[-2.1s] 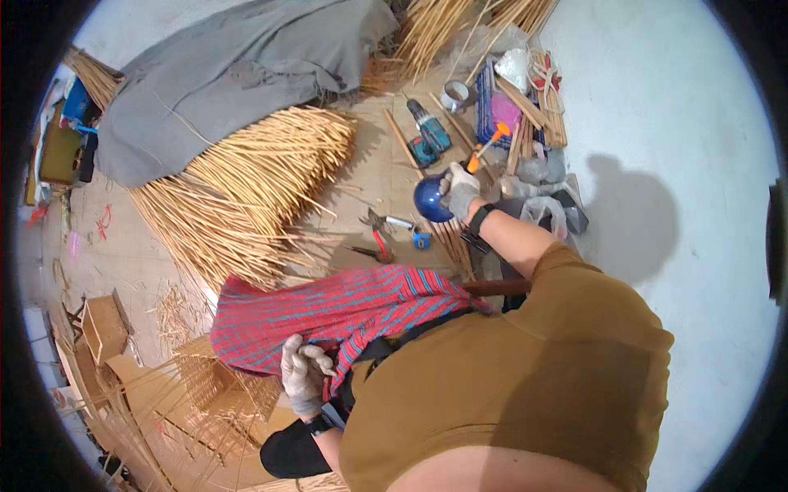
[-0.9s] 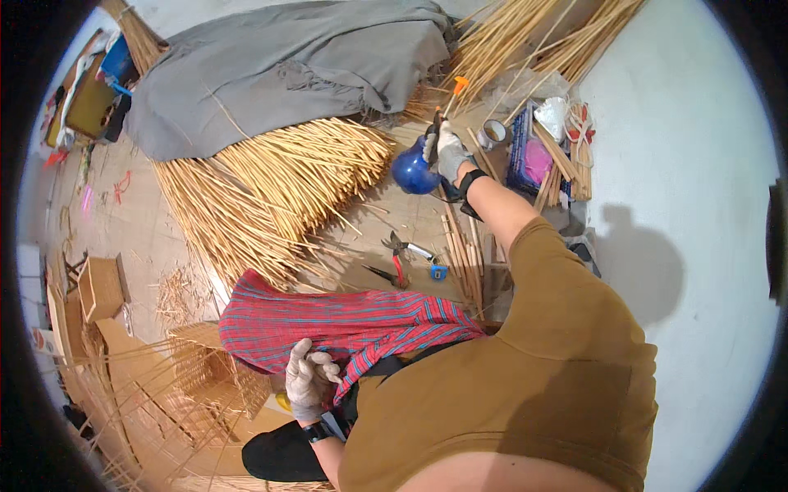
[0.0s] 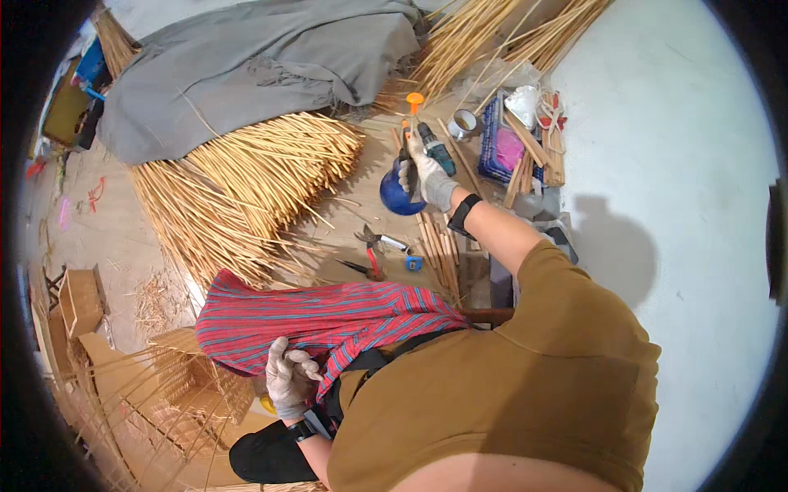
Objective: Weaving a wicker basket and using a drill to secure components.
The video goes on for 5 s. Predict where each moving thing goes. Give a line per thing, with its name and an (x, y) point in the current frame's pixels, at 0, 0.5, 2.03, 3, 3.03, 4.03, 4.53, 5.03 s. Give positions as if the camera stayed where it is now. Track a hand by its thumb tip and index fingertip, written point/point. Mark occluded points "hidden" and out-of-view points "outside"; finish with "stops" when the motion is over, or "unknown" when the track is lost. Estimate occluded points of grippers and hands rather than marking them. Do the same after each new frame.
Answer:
blue spray bottle: (400, 192) (437, 244) (457, 197) (457, 197) (457, 197) (457, 197) (457, 197) hidden
blue cordless drill: (435, 150) (435, 150) (431, 158) (311, 343) (300, 366) (548, 355) outside outside
left hand: (278, 364)/(280, 338) (276, 367)/(279, 339) (282, 362)/(289, 334) (291, 384)/(293, 343) (291, 392)/(289, 351) (253, 402)/(243, 364) (273, 465)/(249, 431) (285, 464)/(263, 455)
right hand: (412, 143)/(407, 164) (446, 201)/(449, 208) (434, 174)/(453, 161) (384, 286)/(388, 234) (378, 310)/(378, 259) (597, 331)/(612, 244) outside/(246, 471) (308, 459)/(276, 462)

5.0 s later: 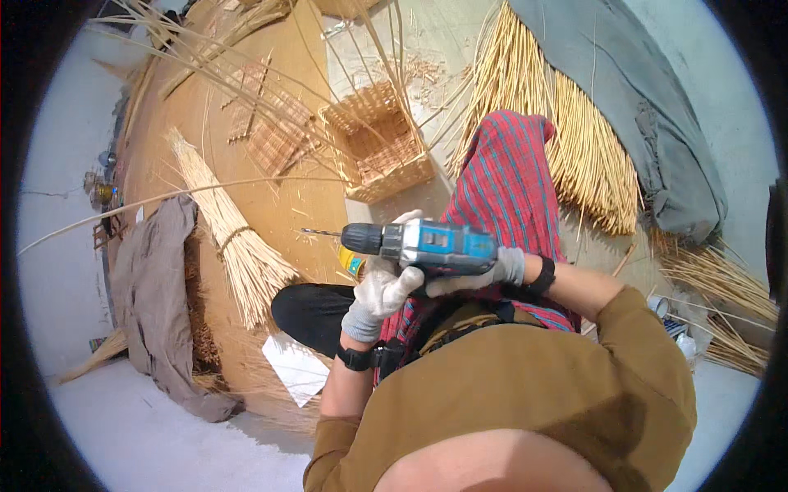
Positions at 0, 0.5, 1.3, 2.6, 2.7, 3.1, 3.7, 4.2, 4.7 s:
blue cordless drill: (433, 248) (568, 197) (427, 199) (424, 188) stops
unfinished wicker basket with long spokes: (376, 143) (376, 143) (361, 180) (368, 179) stops
left hand: (410, 269)/(408, 240) (411, 201)/(400, 183) (384, 209)/(381, 205) (391, 197)/(390, 198) stops
right hand: (435, 295)/(410, 259) (557, 241)/(536, 210) (443, 226)/(422, 206) (434, 209)/(420, 195) (434, 208)/(420, 195) (435, 207)/(417, 197) (436, 205)/(422, 193) stops

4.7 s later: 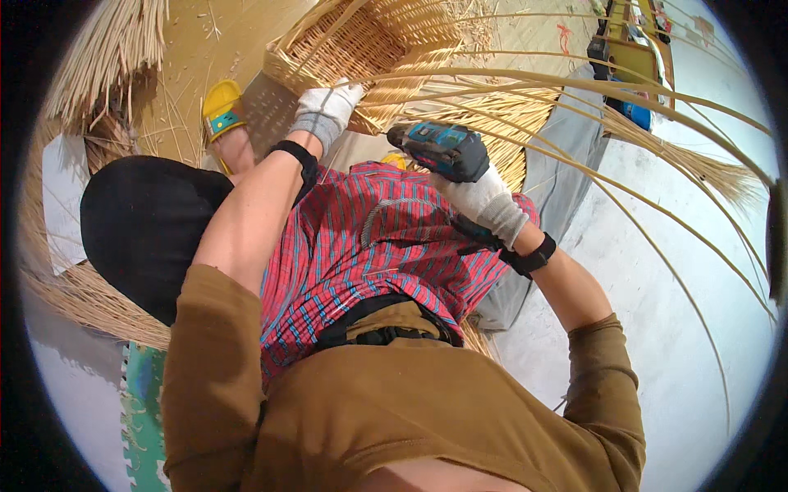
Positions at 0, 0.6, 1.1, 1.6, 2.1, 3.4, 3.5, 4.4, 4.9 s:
blue cordless drill: (445, 154) (435, 148) (512, 182) (479, 230) (436, 233) (451, 174) (451, 173) (448, 171) (448, 163)
unfinished wicker basket with long spokes: (363, 54) (362, 55) (359, 44) (395, 40) (403, 52) (408, 61) stops
left hand: (360, 88)/(351, 90) (354, 87)/(347, 95) (355, 90)/(346, 94) (349, 120)/(360, 114) (365, 88)/(348, 89) (391, 108)/(376, 92) (388, 111)/(373, 93) (394, 123)/(374, 103) (393, 115)/(372, 103)
right hand: (435, 175)/(427, 148) (431, 171)/(428, 148) (481, 215)/(481, 181) (448, 252)/(452, 254) (413, 263)/(421, 224) (441, 207)/(430, 165) (441, 206)/(430, 165) (439, 189)/(429, 159) (432, 185)/(426, 152)

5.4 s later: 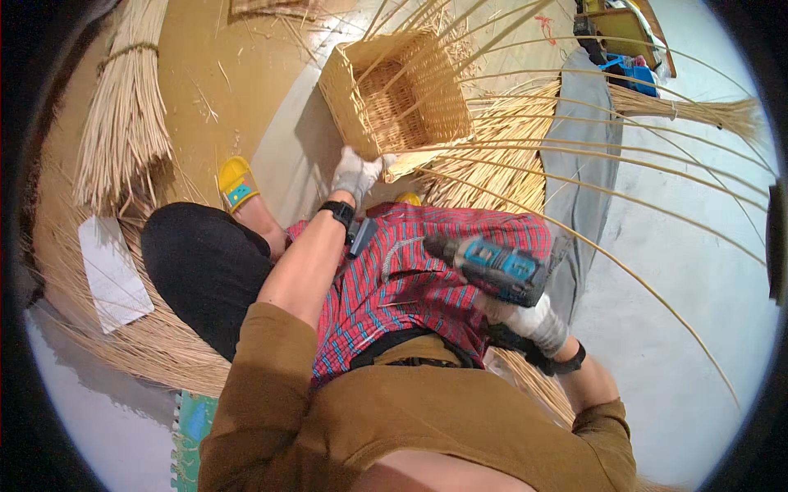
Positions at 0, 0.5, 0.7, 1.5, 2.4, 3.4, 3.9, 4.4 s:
blue cordless drill: (497, 271) (535, 282) (541, 256) (530, 238) (435, 197) (414, 183) (412, 172) (497, 255)
unfinished wicker basket with long spokes: (394, 103) (351, 42) (329, 33) (308, 73) (301, 105) (299, 105) (299, 110) (312, 116)
left hand: (371, 135)/(373, 145) (284, 84)/(285, 72) (315, 107)/(307, 90) (334, 136)/(332, 105) (348, 164)/(331, 154) (330, 148)/(326, 148) (324, 143)/(324, 145) (348, 178)/(339, 178)
right hand: (478, 300)/(470, 267) (513, 307)/(510, 293) (532, 265)/(516, 252) (521, 244)/(502, 235) (428, 221)/(417, 191) (417, 199)/(398, 180) (411, 193)/(404, 171) (476, 283)/(463, 254)

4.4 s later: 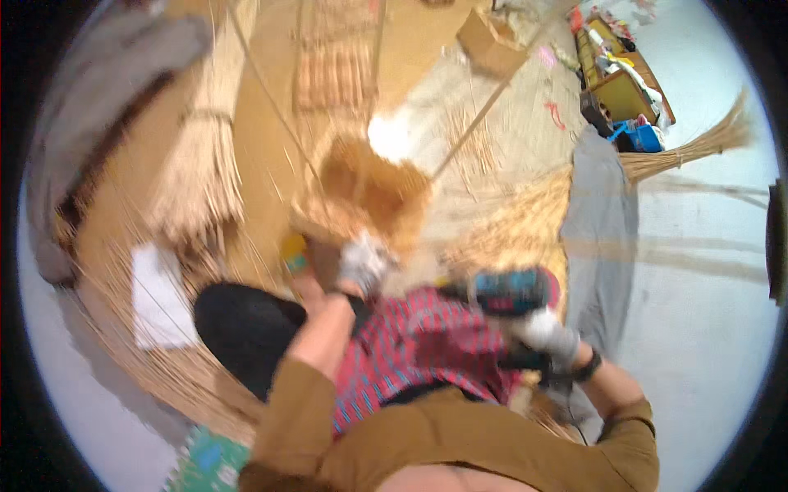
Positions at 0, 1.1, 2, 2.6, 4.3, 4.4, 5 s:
blue cordless drill: (505, 295) (494, 325) (474, 291) (475, 288) (459, 273) stops
unfinished wicker basket with long spokes: (363, 203) (397, 174) (390, 194) (393, 198) stops
left hand: (391, 255)/(383, 256) (409, 246)/(421, 220) (394, 239)/(397, 247) (390, 240)/(396, 249) (395, 242)/(406, 246) stops
right hand: (491, 319)/(478, 296) (478, 350)/(471, 320) (463, 310)/(445, 288) (471, 314)/(467, 287) (459, 290)/(454, 278) (459, 290)/(454, 278) (457, 284)/(449, 273)

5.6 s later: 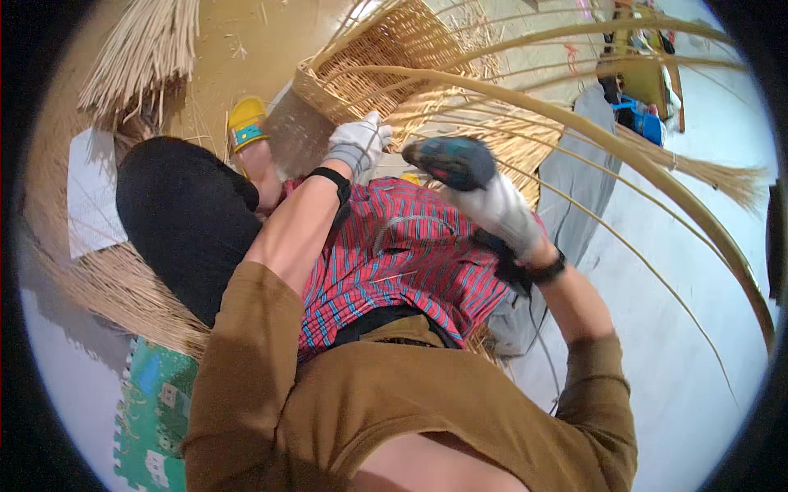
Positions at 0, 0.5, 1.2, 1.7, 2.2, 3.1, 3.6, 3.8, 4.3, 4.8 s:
blue cordless drill: (453, 165) (523, 301) (486, 300) (429, 335) (416, 350) hidden hidden hidden hidden hidden
unfinished wicker basket with long spokes: (379, 71) (382, 27) (394, 22) stops
left hand: (383, 122)/(379, 132) (381, 94)/(388, 74) (463, 294)/(450, 316) (497, 328)/(482, 312) (502, 328)/(489, 311) (230, 199)/(282, 139) (175, 236)/(218, 170) (193, 226)/(216, 189) (184, 313)/(186, 310) (198, 286)/(201, 283)
right hand: (465, 197)/(463, 178) (493, 318)/(502, 296) (483, 330)/(482, 313) (440, 335)/(434, 333) (429, 354)/(423, 356) (492, 225)/(521, 203) (483, 196)/(512, 172) (392, 240)/(383, 225) (277, 310)/(277, 309) (267, 305)/(271, 305)

